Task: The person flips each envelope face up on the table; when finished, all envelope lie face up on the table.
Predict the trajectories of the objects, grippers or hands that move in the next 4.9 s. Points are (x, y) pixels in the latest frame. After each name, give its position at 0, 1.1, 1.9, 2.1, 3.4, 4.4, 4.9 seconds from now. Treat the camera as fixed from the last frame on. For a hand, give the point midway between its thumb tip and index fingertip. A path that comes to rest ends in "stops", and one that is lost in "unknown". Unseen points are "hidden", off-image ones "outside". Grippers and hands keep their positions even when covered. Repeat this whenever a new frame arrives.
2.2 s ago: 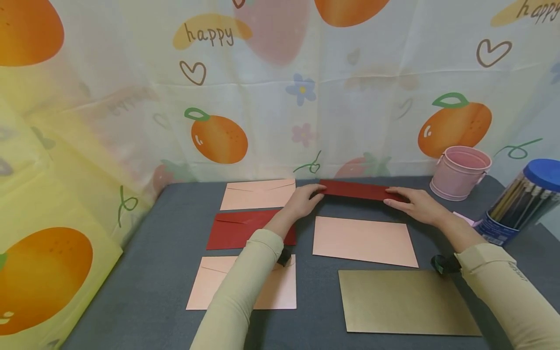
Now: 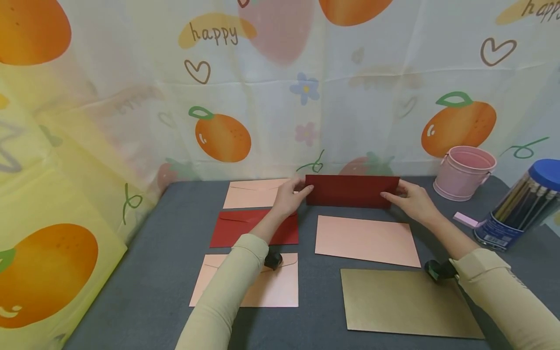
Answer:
left hand: (307, 185) (304, 191) (305, 194) (306, 195) (314, 203) (322, 241) (321, 239)
right hand: (376, 190) (377, 195) (378, 194) (377, 195) (382, 203) (382, 243) (388, 243)

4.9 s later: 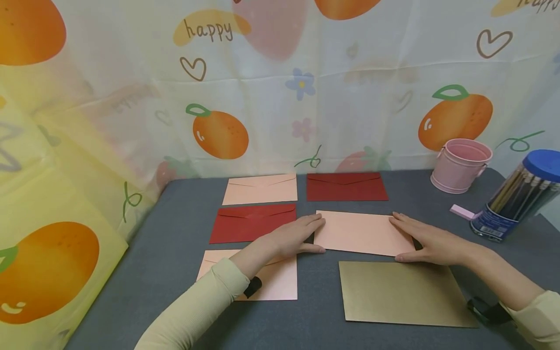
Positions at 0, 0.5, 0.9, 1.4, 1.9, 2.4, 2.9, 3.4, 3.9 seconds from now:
pale pink envelope: (363, 233) (363, 233) (364, 231) (365, 226) (366, 217) (366, 209) (365, 207) (361, 206) (356, 212)
left hand: (319, 234) (319, 236) (318, 237) (319, 230) (318, 217) (318, 208) (316, 205) (312, 202) (305, 205)
right hand: (385, 237) (386, 238) (387, 236) (389, 232) (394, 220) (394, 213) (393, 211) (393, 212) (388, 212)

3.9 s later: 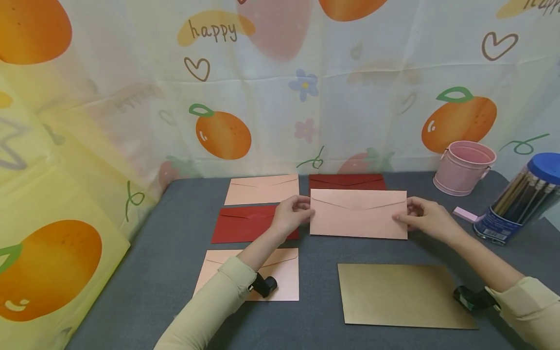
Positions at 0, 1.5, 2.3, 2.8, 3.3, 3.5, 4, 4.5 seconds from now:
left hand: (307, 206) (308, 221) (310, 228) (321, 238) (349, 292) (350, 296) (349, 297) (349, 301)
right hand: (391, 214) (386, 215) (385, 217) (389, 226) (399, 278) (404, 291) stops

